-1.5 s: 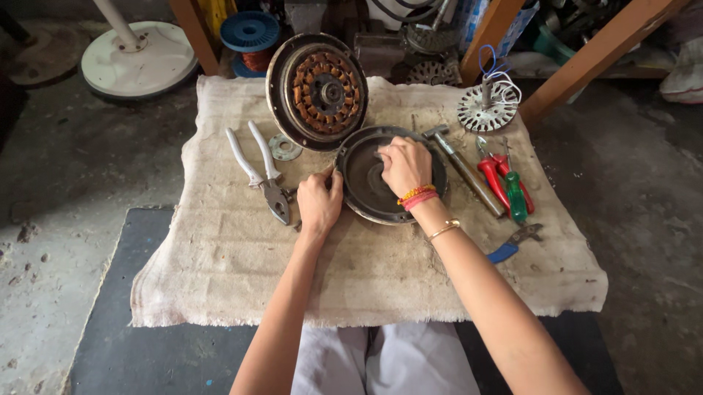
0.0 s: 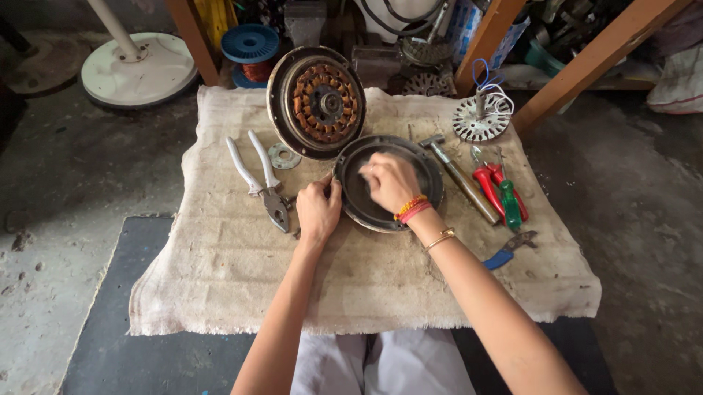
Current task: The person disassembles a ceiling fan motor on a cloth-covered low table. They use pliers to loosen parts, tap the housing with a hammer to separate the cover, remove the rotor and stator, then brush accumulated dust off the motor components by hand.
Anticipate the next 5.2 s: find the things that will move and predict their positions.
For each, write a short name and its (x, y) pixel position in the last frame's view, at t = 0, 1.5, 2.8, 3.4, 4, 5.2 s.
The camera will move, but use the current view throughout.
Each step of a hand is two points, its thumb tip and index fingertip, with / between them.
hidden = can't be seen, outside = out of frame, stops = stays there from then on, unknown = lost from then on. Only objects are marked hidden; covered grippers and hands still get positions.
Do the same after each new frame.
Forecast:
long paintbrush with orange handle: hidden (384, 294) (384, 298) (426, 155) (447, 103) (427, 109)
right hand: (374, 173)/(367, 173) (374, 170)/(368, 169) (375, 260)/(359, 256) (386, 159)/(384, 152) (413, 137)/(417, 136) (394, 136)/(397, 139)

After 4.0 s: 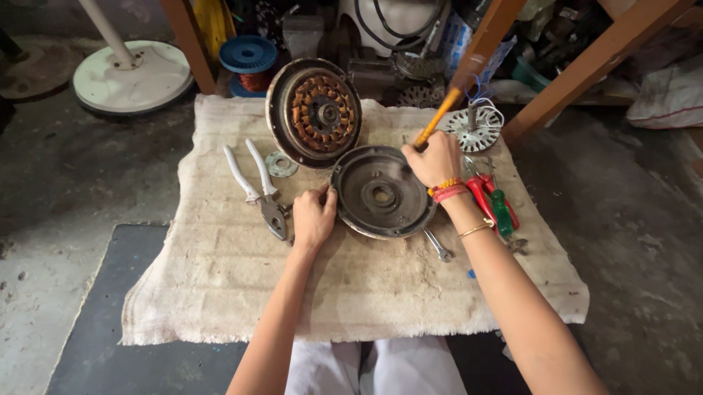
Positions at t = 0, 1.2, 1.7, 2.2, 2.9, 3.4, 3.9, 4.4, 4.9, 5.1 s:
long paintbrush with orange handle: (438, 115) (419, 121) (406, 107) (415, 126) (435, 131) (414, 130) (414, 138) (413, 136) (423, 131) (418, 140)
right hand: (406, 148)/(410, 147) (388, 146)/(391, 149) (395, 142)/(408, 146) (382, 152)/(385, 153) (394, 141)/(398, 147) (379, 161)/(379, 171) (378, 157)/(381, 164) (377, 168)/(382, 176) (383, 153)/(382, 163) (375, 160)/(374, 171)

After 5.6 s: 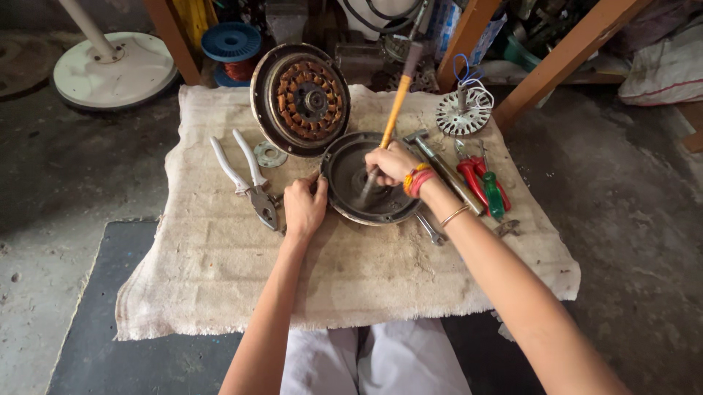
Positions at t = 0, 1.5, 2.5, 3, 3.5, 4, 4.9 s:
long paintbrush with orange handle: (392, 118) (402, 139) (393, 107) (385, 120) (390, 113) (387, 118) (407, 102)
right hand: (370, 160)/(373, 170) (371, 176)/(378, 179) (380, 159)/(382, 164) (373, 172)/(378, 176) (366, 170)/(370, 179) (388, 161)/(397, 166) (387, 150)/(391, 156)

